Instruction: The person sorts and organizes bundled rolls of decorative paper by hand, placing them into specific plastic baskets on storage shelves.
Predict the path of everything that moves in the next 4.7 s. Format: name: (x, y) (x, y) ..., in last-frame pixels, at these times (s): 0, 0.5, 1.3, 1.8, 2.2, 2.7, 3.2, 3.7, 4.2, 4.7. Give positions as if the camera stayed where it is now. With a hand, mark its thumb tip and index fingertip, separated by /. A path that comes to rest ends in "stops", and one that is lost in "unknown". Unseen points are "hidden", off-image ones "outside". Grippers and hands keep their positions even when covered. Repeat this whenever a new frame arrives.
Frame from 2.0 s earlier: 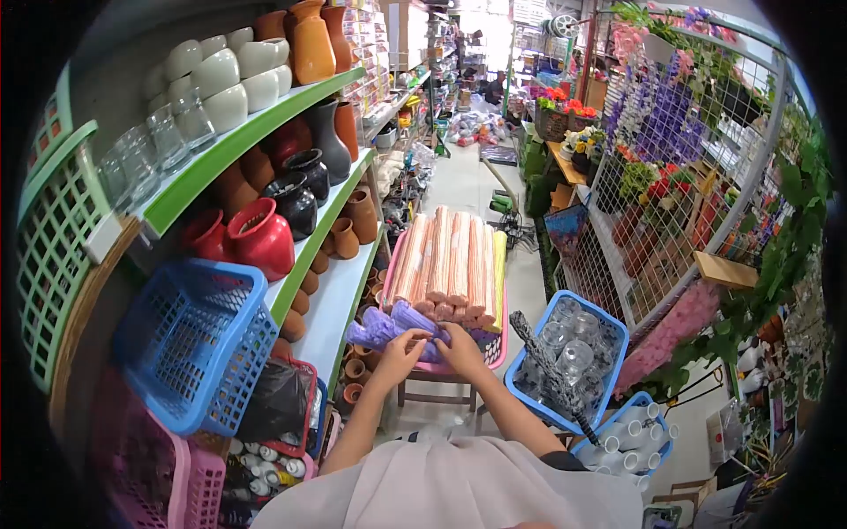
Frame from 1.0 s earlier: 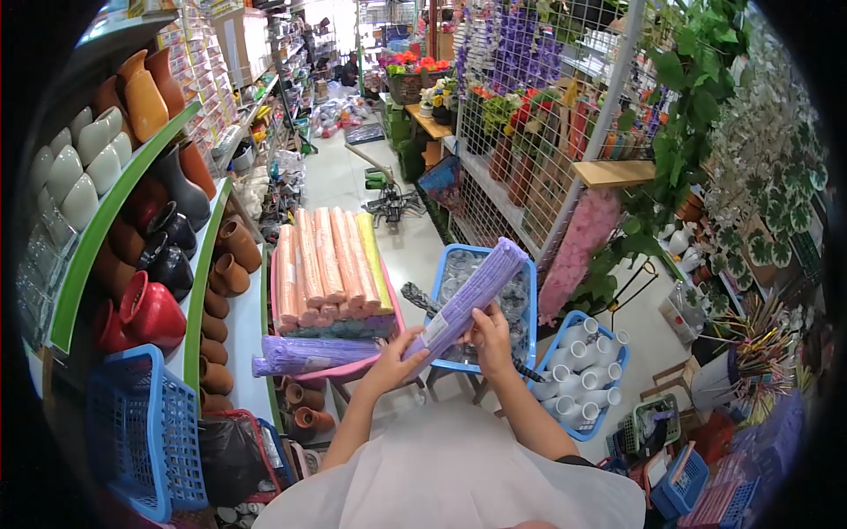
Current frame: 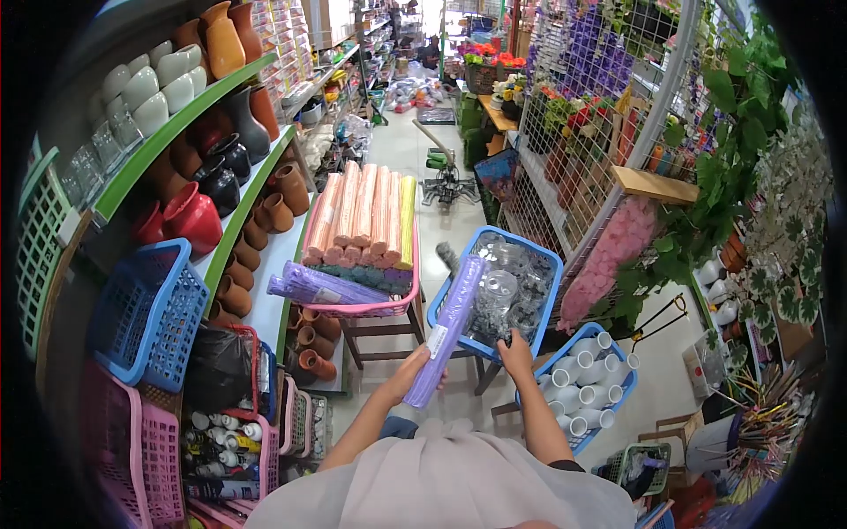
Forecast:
purple wrapped paper bundle: (446, 328) (428, 320) (401, 321) (392, 319) (392, 322) (395, 316) (372, 322) (377, 318) (390, 318) (403, 321)
gray fluffy duster: (482, 304) (523, 285) (443, 335) (460, 308) (447, 315) (428, 385) (417, 355) (432, 312) (420, 370) (456, 312)
left hand: (427, 352)/(439, 345) (410, 333)/(436, 341) (379, 336)/(407, 346) (371, 337)/(400, 344) (371, 343)/(398, 349) (371, 343)/(399, 340) (357, 349)/(374, 349) (353, 341)/(375, 339) (363, 342)/(386, 339) (379, 343)/(406, 350)
right hand: (502, 343)/(510, 331) (517, 351)/(520, 349) (486, 370)/(496, 353) (491, 360)/(503, 346) (481, 370)/(492, 358) (482, 392)/(484, 376) (472, 376)/(476, 359) (472, 369)/(477, 351) (479, 383)/(479, 366) (494, 367)/(500, 352)

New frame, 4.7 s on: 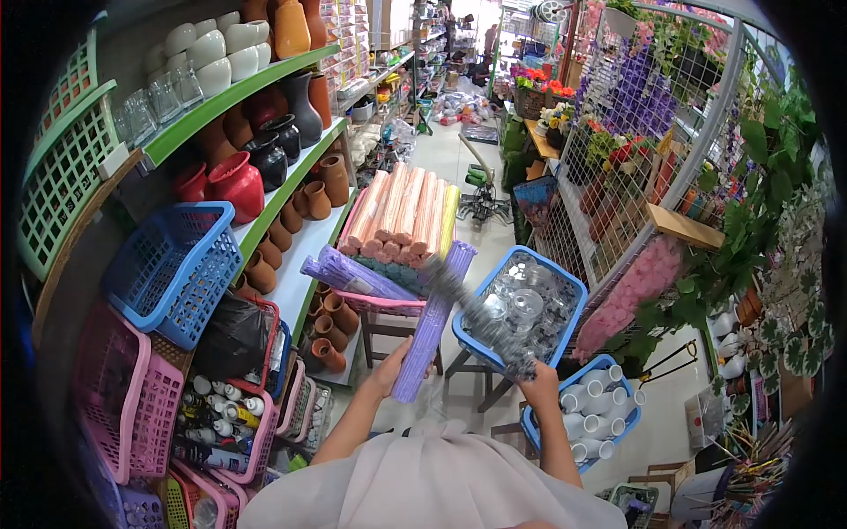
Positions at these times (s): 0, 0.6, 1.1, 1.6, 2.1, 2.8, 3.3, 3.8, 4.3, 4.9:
purple wrapped paper bundle: (434, 320) (434, 313) (424, 319) (423, 324) (418, 321) (422, 319) (432, 334) (390, 343) (324, 393) (232, 528)
gray fluffy duster: (483, 321) (450, 369) (457, 350) (478, 322) (436, 381) (436, 380) (505, 316) (500, 329) (502, 339) (502, 339)
left hand: (407, 338)/(431, 349) (410, 331)/(433, 345) (398, 337)/(406, 325) (398, 342)/(418, 341) (392, 339)/(409, 336) (394, 335)/(412, 332) (410, 349)/(420, 337) (372, 364)/(377, 350) (316, 426)/(310, 398) outside
right hand: (512, 379)/(519, 365) (504, 394)/(510, 381) (498, 390)/(506, 380) (503, 382)/(512, 374) (493, 408)/(494, 392) (484, 410)/(487, 396) (514, 349)/(532, 342) (505, 348)/(515, 336) (344, 422)/(337, 407) outside

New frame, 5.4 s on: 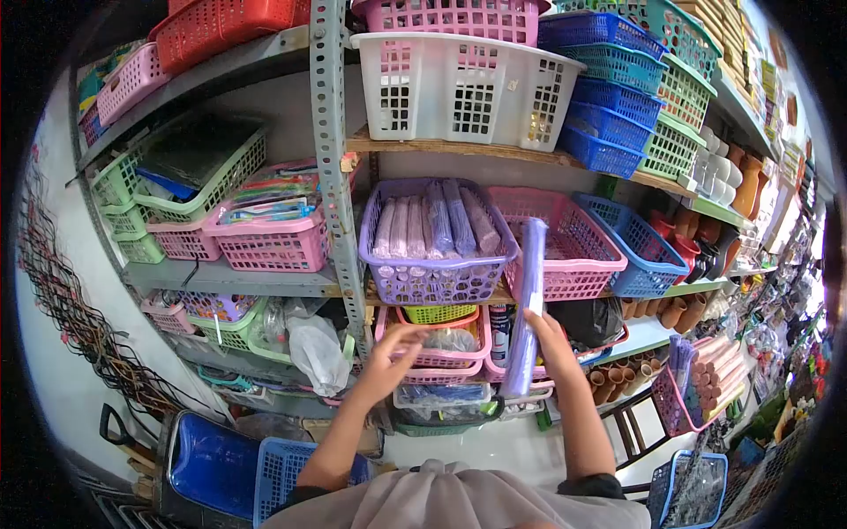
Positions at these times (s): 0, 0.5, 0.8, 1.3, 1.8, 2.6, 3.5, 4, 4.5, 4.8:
purple wrapped paper bundle: (527, 307) (490, 221) (442, 207) (412, 216) (425, 223) stops
left hand: (420, 349)/(425, 330) (432, 213)/(439, 211) (436, 175)/(435, 189) (422, 198)/(407, 189) (430, 211)/(414, 200) (434, 215)/(422, 206) (445, 222)/(423, 212) (444, 218)/(418, 195) (446, 218)/(423, 198) (449, 213)/(425, 199)
right hand: (527, 312)/(518, 315) (490, 210)/(484, 229) (454, 175)/(449, 196) (436, 231)/(430, 223) (439, 227)/(436, 217) (438, 215)/(447, 202) (454, 217)/(457, 211) (449, 197)/(453, 187) stops

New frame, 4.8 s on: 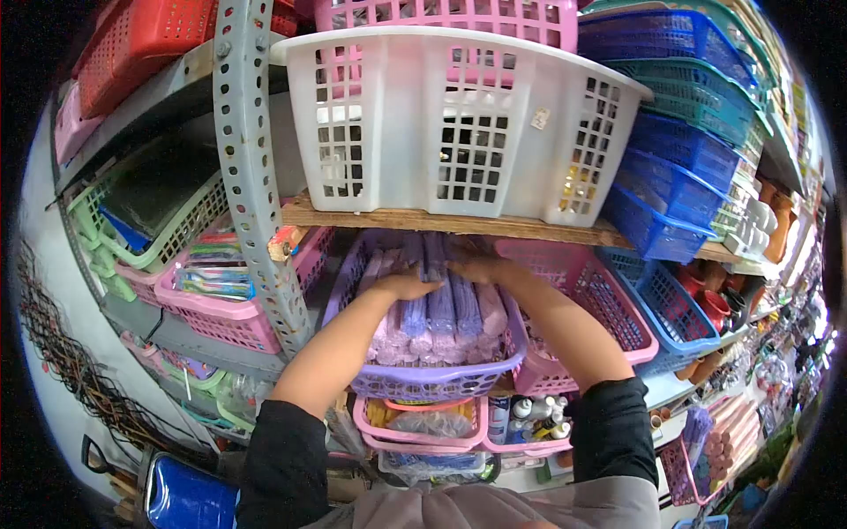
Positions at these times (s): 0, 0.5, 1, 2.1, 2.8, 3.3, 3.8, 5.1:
purple wrapped paper bundle: (413, 287) (443, 316) (443, 316) hidden hidden hidden hidden hidden
purple wrapped paper bundle: hidden (698, 439) (698, 439) (698, 439) (707, 445) (736, 491) (714, 488) (688, 505)
left hand: (443, 283)/(416, 258) (506, 293)/(514, 259) outside/(641, 522) (691, 461)/(694, 459) (724, 417)/(729, 415) (730, 477)/(739, 470) (720, 475)/(711, 490) (688, 498)/(683, 518)
right hand: (444, 265)/(449, 243) (552, 423)/(552, 384) outside (698, 484)/(697, 481) (701, 455)/(709, 455) (746, 483)/(743, 482) outside outside

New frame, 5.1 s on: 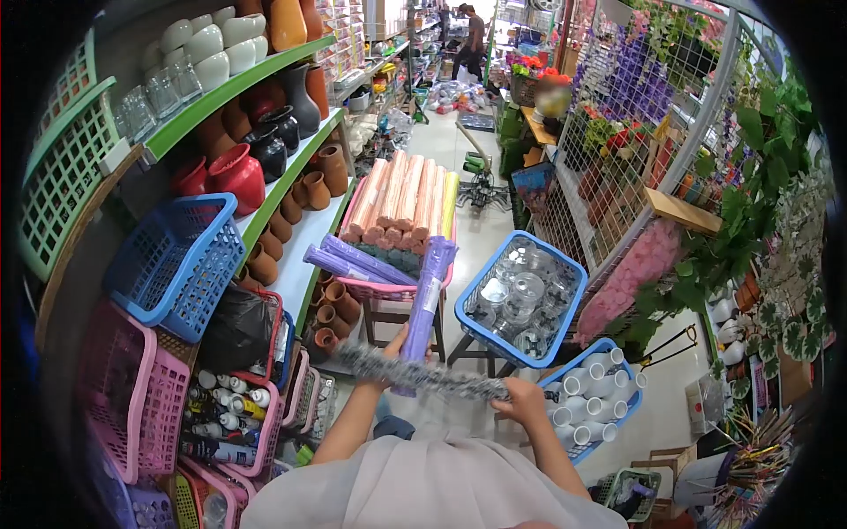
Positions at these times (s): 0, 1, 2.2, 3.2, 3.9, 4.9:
gray fluffy duster: (430, 377) (444, 338) (453, 380) (456, 388) (447, 392) (457, 364)
purple wrapped paper bundle: (423, 313) (414, 330) (425, 327) (435, 328) (425, 329) (431, 339)
left hand: (403, 325)/(429, 339) (392, 337)/(417, 345) (400, 332)/(425, 346) (416, 340)/(430, 340) (406, 339)/(423, 335) (412, 346)/(425, 337)
right hand: (491, 401)/(498, 387) (490, 389)/(497, 378) (511, 401)/(517, 384) (513, 402)/(520, 388) (509, 405)/(512, 389) (506, 400)/(513, 386)

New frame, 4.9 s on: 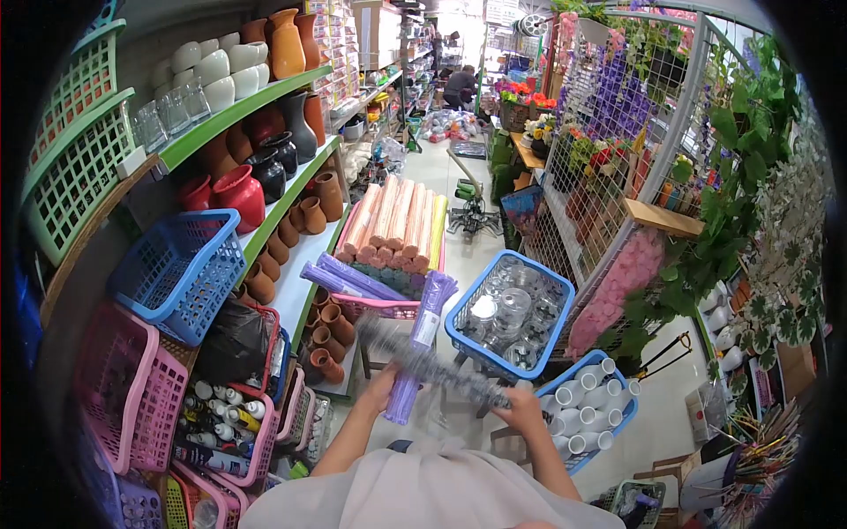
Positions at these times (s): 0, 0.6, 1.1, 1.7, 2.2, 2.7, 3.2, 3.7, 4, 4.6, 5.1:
gray fluffy duster: (446, 373) (481, 332) (445, 373) (497, 319) (489, 329) (489, 329) (489, 329) (489, 329) (489, 329) hidden hidden
purple wrapped paper bundle: (420, 346) (417, 353) (414, 351) (396, 353) (384, 355) (370, 384) (265, 462) (189, 515) (140, 514) hidden hidden
left hand: (401, 354)/(414, 347) (405, 356)/(415, 346) (402, 359)/(415, 361) (384, 360)/(395, 353) (371, 361)/(378, 351) (373, 410)/(357, 373) (280, 497)/(254, 463) outside/(176, 522) unknown
right hand: (495, 406)/(501, 392) (506, 392)/(513, 384) (495, 403)/(503, 393) (517, 355)/(521, 339) (482, 353)/(486, 347) (398, 342)/(391, 340) (266, 419)/(258, 400) outside/(199, 514) outside/(149, 516) unknown

